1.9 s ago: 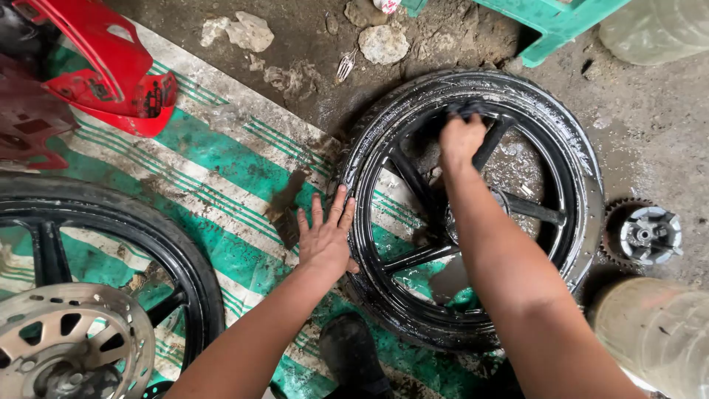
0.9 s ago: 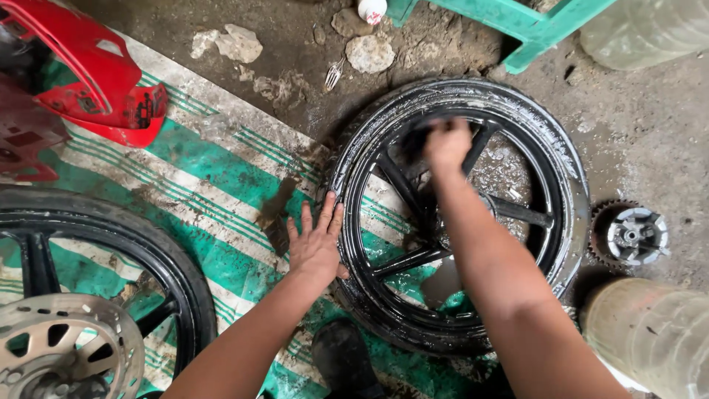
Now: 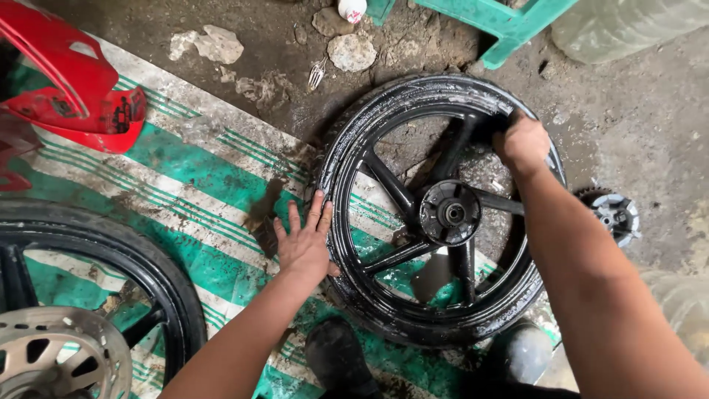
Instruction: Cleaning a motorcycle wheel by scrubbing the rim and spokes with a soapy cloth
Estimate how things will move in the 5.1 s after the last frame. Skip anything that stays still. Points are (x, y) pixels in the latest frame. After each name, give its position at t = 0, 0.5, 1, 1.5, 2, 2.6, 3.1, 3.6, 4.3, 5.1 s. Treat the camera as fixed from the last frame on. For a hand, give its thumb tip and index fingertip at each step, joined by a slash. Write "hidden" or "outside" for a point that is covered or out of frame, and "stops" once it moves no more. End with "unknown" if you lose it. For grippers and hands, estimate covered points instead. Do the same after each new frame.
dark cleaning cloth: (495, 129) (366, 146) (355, 240) (366, 171) (398, 180) (416, 179) (406, 221) (460, 169) (463, 276) (501, 214)
right hand: (514, 127)/(512, 129) (362, 150)/(368, 139) (344, 241)/(346, 231) (363, 188)/(373, 165) (401, 194)/(404, 183) (401, 219)/(405, 207) (408, 247)/(407, 239) (465, 173)/(462, 172) (478, 265)/(475, 268) (517, 222)/(509, 202)

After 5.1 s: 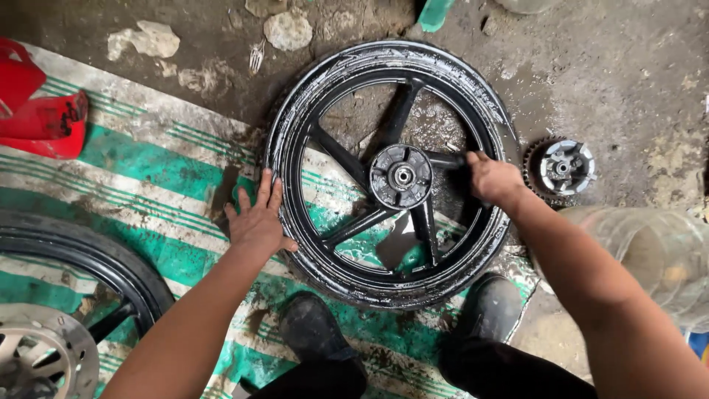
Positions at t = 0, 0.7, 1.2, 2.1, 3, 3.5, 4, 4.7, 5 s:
dark cleaning cloth: (464, 175) (484, 159) (493, 224) (418, 224) (364, 219) (415, 221) (433, 249) (549, 225) (595, 208)
left hand: (296, 248)/(276, 183) (299, 248)/(279, 183) (300, 248)/(280, 181) (298, 248)/(278, 181) (297, 248)/(278, 181) (297, 246)/(278, 181) (295, 247)/(278, 182) (397, 318)/(392, 265) (407, 329)/(403, 272)
right hand: (479, 181)/(471, 163) (499, 171)/(490, 144) (486, 240)/(480, 232) (417, 212)/(432, 188) (369, 248)/(355, 217) (432, 236)/(412, 219) (435, 261)/(440, 247) (566, 231)/(558, 203) (606, 217)/(604, 197)

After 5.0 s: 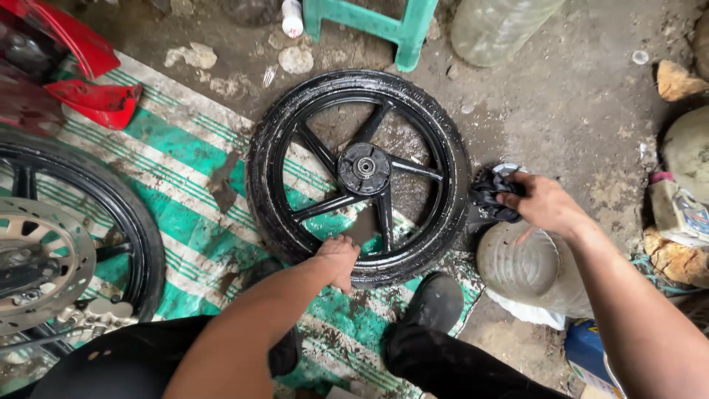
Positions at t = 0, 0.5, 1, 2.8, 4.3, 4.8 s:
black five-spoke motorcycle wheel with tire: (361, 173) (432, 117) (368, 165) (343, 177) (341, 170) (341, 170)
dark cleaning cloth: (495, 193) (614, 139) (535, 200) (582, 284) (276, 146) (257, 197)
left hand: (347, 295)/(353, 250) (528, 92)/(506, 113) (422, 41)/(389, 87) (273, 115)/(249, 106) (238, 172)/(238, 138) (241, 180)/(249, 147)
right hand: (499, 197)/(505, 187) (614, 137)/(615, 134) (546, 208)/(528, 203) (563, 271)/(558, 263) (277, 152)/(281, 141) (259, 211)/(255, 191)

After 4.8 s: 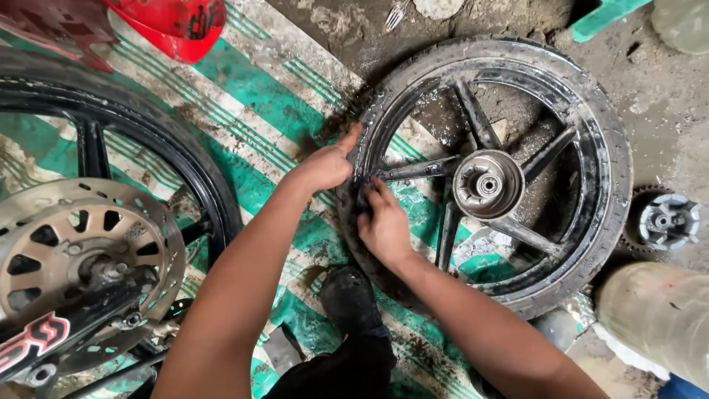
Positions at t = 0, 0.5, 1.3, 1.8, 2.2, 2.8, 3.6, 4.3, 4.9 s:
dark cleaning cloth: (366, 195) (375, 209) (423, 273) (431, 279) (523, 271) (523, 266) (442, 278) (506, 282) (536, 270)
left hand: (349, 171)/(359, 126) (354, 175)/(366, 132) (363, 219)/(371, 136) (360, 216)/(367, 142) (358, 213)/(362, 148) (389, 284)/(393, 215) (387, 288)/(385, 217) stops
right hand: (367, 214)/(364, 188) (374, 226)/(374, 209) (422, 293)/(418, 265) (425, 296)/(429, 280) (512, 300)/(520, 282) (516, 293)/(520, 282) (447, 304)/(444, 288) (506, 305)/(506, 296) (531, 297)/(528, 284)

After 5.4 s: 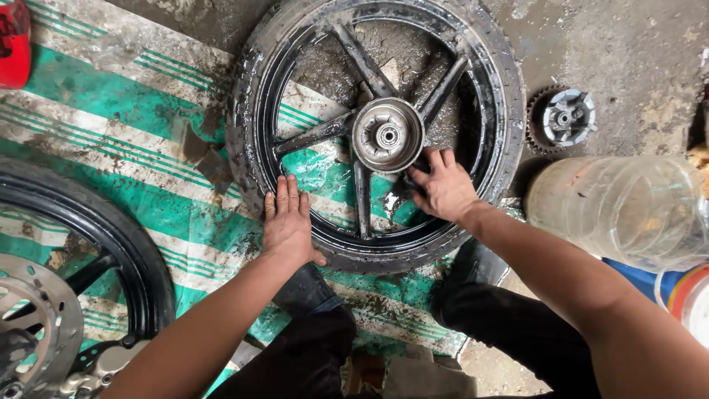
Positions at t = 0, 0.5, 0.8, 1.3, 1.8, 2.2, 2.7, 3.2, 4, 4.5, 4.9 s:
dark cleaning cloth: (417, 174) (471, 181) (480, 178) (444, 175) (424, 164) (496, 208) outside outside (692, 223) outside outside
left hand: (324, 264)/(302, 193) (325, 262)/(303, 192) (323, 262)/(305, 193) (322, 260)/(304, 195) (336, 215)/(318, 184) (448, 232)/(447, 179) outside/(694, 202) (621, 204)/(600, 198) (686, 231)/(657, 216) outside outside
right hand: (414, 194)/(410, 169) (485, 203)/(482, 188) (484, 196)/(480, 168) (446, 193)/(445, 178) (420, 194)/(425, 172) (525, 213)/(503, 184) outside (544, 198)/(548, 195) outside outside outside

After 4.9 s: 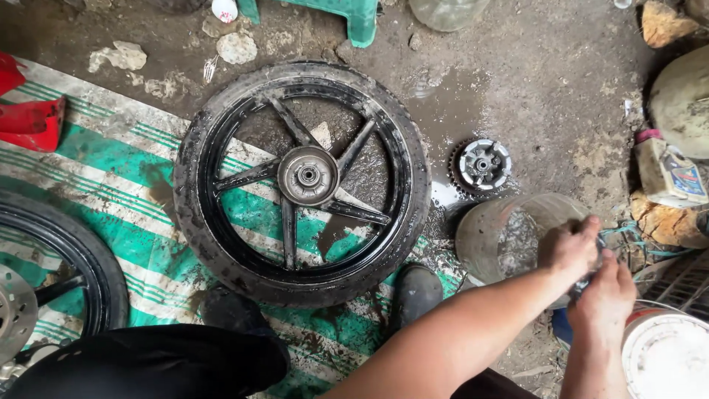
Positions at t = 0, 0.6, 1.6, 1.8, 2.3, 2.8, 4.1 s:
dark cleaning cloth: (594, 264) (578, 223) (288, 79) (295, 79) (233, 103) (249, 86) (307, 48)
left hand: (596, 216)/(593, 255) (451, 237)/(450, 217) (232, 238)/(219, 179) (232, 239)/(219, 180) (234, 246)/(220, 182) stops
right hand: (610, 256)/(608, 250) (590, 202)/(573, 196) (297, 97)/(292, 76) (310, 90)/(300, 79) (247, 113)/(231, 107) (254, 111)/(250, 95) (306, 64)/(312, 47)

